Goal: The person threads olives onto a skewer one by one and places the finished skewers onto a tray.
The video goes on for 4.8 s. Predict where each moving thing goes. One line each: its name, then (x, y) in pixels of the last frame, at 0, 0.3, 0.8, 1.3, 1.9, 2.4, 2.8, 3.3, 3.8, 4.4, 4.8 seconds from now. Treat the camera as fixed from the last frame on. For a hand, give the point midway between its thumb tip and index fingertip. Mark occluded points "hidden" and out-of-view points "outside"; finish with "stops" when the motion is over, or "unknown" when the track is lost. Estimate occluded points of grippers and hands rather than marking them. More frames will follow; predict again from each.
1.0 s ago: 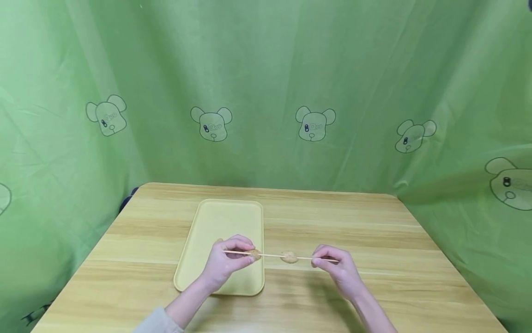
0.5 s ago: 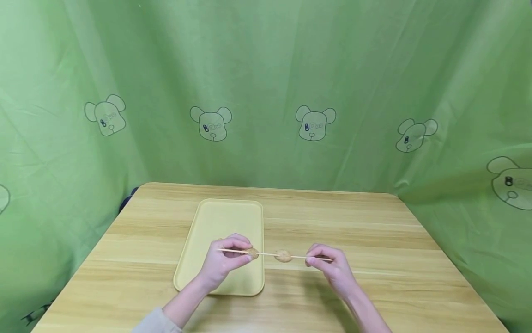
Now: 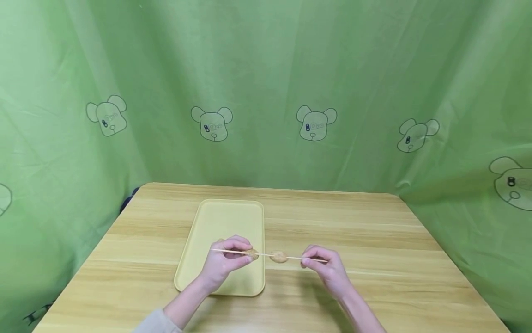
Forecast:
wooden skewer: (269, 255) (268, 255) (264, 255) (262, 255) (263, 257) (266, 256) (270, 250) (293, 245) (305, 246) stops
tan olive: (278, 257) (277, 257) (273, 257) (272, 258) (273, 260) (275, 258) (278, 255) (300, 248) (311, 250) stops
tan olive: (253, 254) (253, 254) (253, 254) (256, 255) (257, 257) (259, 256) (262, 251) (283, 245) (293, 245) stops
left hand: (265, 253) (266, 253) (267, 254) (268, 255) (269, 256) (272, 255) (273, 247) (252, 236) (237, 229) (236, 240) (236, 243)
right hand: (315, 260) (313, 259) (309, 259) (307, 259) (307, 260) (310, 259) (313, 257) (333, 254) (344, 257) stops

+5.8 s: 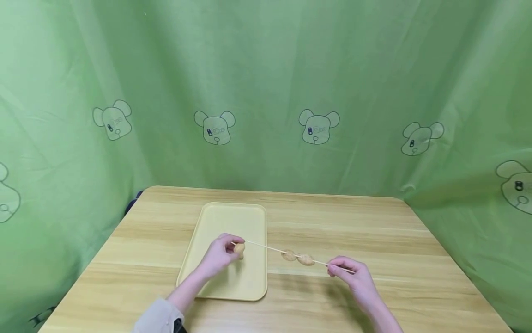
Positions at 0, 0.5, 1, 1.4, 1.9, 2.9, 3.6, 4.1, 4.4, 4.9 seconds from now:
wooden skewer: (299, 256) (302, 259) (308, 265) (309, 267) stops
tan olive: (306, 260) (309, 262) (315, 269) stops
tan olive: (289, 255) (292, 259) (297, 265) (298, 266) stops
tan olive: (239, 248) (246, 250) (247, 256) (245, 257) (247, 257) (247, 256) (249, 256) stops
left hand: (256, 247) (264, 249) (264, 253) (261, 256) (263, 256) stops
right hand: (340, 265) (343, 268) (350, 272) (351, 272) (353, 274) stops

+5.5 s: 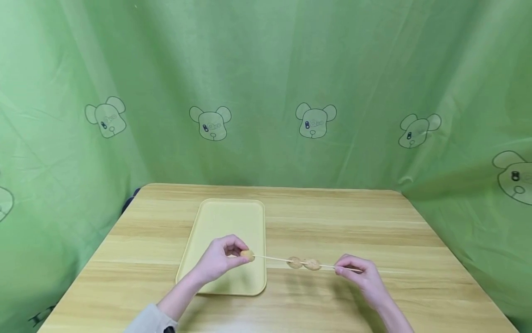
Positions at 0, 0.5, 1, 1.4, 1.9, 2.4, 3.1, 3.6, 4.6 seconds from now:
wooden skewer: (304, 264) (301, 263) (297, 261) (293, 256) (291, 256) (287, 254) (282, 252) (279, 251) (280, 256)
tan olive: (312, 265) (309, 264) (305, 264) (302, 259) (299, 259) (296, 257) (290, 255) (286, 255) (287, 259)
tan olive: (294, 263) (292, 263) (288, 261) (284, 255) (282, 256) (278, 254) (272, 252) stops
tan olive: (247, 255) (249, 256) (249, 255) (247, 246) (244, 244) (244, 246) (247, 246) (249, 247) (253, 248)
left hand: (262, 254) (263, 255) (263, 254) (261, 243) (258, 243) (259, 245) (259, 244) (262, 245) (266, 248)
right hand: (348, 268) (345, 266) (340, 266) (337, 264) (334, 264) (330, 262) (324, 259) (320, 258) (323, 263)

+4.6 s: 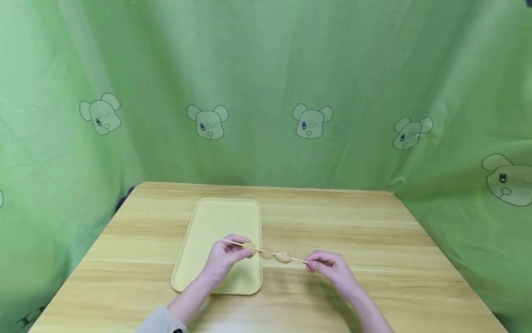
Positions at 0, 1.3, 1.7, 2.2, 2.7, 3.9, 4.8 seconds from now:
wooden skewer: (276, 254) (306, 244) (313, 244) (310, 246) (307, 248) (298, 257) (294, 258)
tan olive: (283, 258) (313, 249) (320, 250) (318, 251) (315, 253) (305, 260) (302, 262)
tan olive: (266, 253) (297, 243) (303, 242) (302, 244) (299, 247) (289, 257) (285, 258)
tan olive: (249, 247) (281, 236) (289, 235) (286, 237) (284, 240) (272, 252) (269, 254)
tan olive: hidden (233, 247) (233, 247) (234, 248) (233, 250) (242, 242) (244, 245)
left hand: (263, 247) (246, 233) (243, 235) (249, 241) (251, 248) (258, 240) (259, 244)
right hand: (319, 262) (346, 256) (352, 257) (351, 259) (348, 260) (339, 265) (335, 265)

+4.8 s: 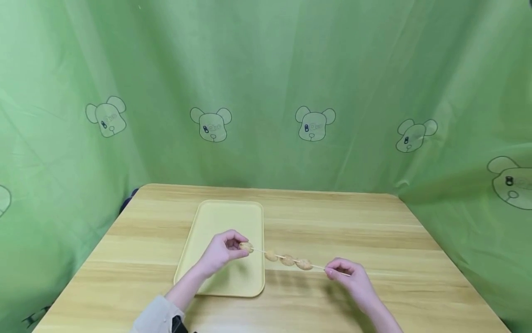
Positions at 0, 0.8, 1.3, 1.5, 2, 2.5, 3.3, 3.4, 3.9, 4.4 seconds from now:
wooden skewer: (297, 261) (286, 258) (286, 259) (284, 261) (270, 265) (259, 253) (247, 234) (245, 233) (232, 243) (226, 242)
tan olive: (304, 265) (293, 263) (294, 263) (291, 265) (276, 270) (262, 261) (248, 238) (246, 237) (232, 244) (227, 244)
tan olive: (288, 261) (277, 258) (277, 259) (275, 259) (261, 262) (250, 247) (245, 225) (242, 225) (231, 233) (227, 233)
tan olive: (271, 256) (260, 253) (261, 253) (259, 254) (247, 253) (239, 235) (242, 214) (241, 214) (231, 223) (228, 223)
tan olive: (246, 247) (246, 246) (247, 247) (246, 247) (235, 244) (230, 225) (240, 204) (239, 205) (230, 214) (228, 214)
left hand: (261, 246) (261, 245) (261, 245) (259, 245) (248, 240) (232, 228) (198, 258) (198, 261) (200, 265) (200, 267)
right hand: (337, 269) (327, 267) (327, 267) (324, 269) (310, 281) (293, 279) (264, 258) (260, 258) (242, 259) (235, 258)

